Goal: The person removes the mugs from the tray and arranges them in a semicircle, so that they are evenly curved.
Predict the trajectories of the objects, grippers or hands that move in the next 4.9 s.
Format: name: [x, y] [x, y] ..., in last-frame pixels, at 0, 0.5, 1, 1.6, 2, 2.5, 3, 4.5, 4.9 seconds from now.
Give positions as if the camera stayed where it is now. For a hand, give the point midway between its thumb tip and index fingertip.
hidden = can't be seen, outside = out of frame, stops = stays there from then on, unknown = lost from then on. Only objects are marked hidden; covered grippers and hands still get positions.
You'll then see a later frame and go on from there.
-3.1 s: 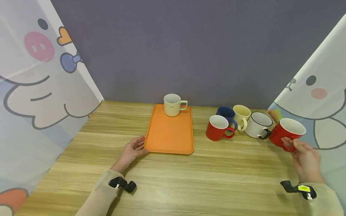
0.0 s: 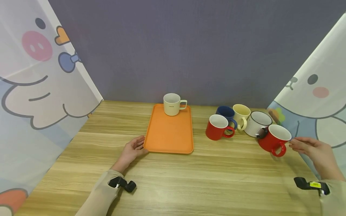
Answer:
right hand: [296, 142] [279, 127] [253, 115] [226, 108] [213, 105] [201, 105] [191, 105] [183, 102] [176, 111]

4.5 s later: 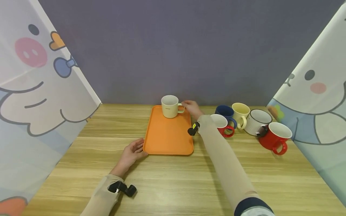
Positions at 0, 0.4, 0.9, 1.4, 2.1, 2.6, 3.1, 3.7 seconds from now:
right hand: [181, 102] [174, 112] [170, 113] [170, 112] [172, 109] [176, 108] [183, 109] unknown

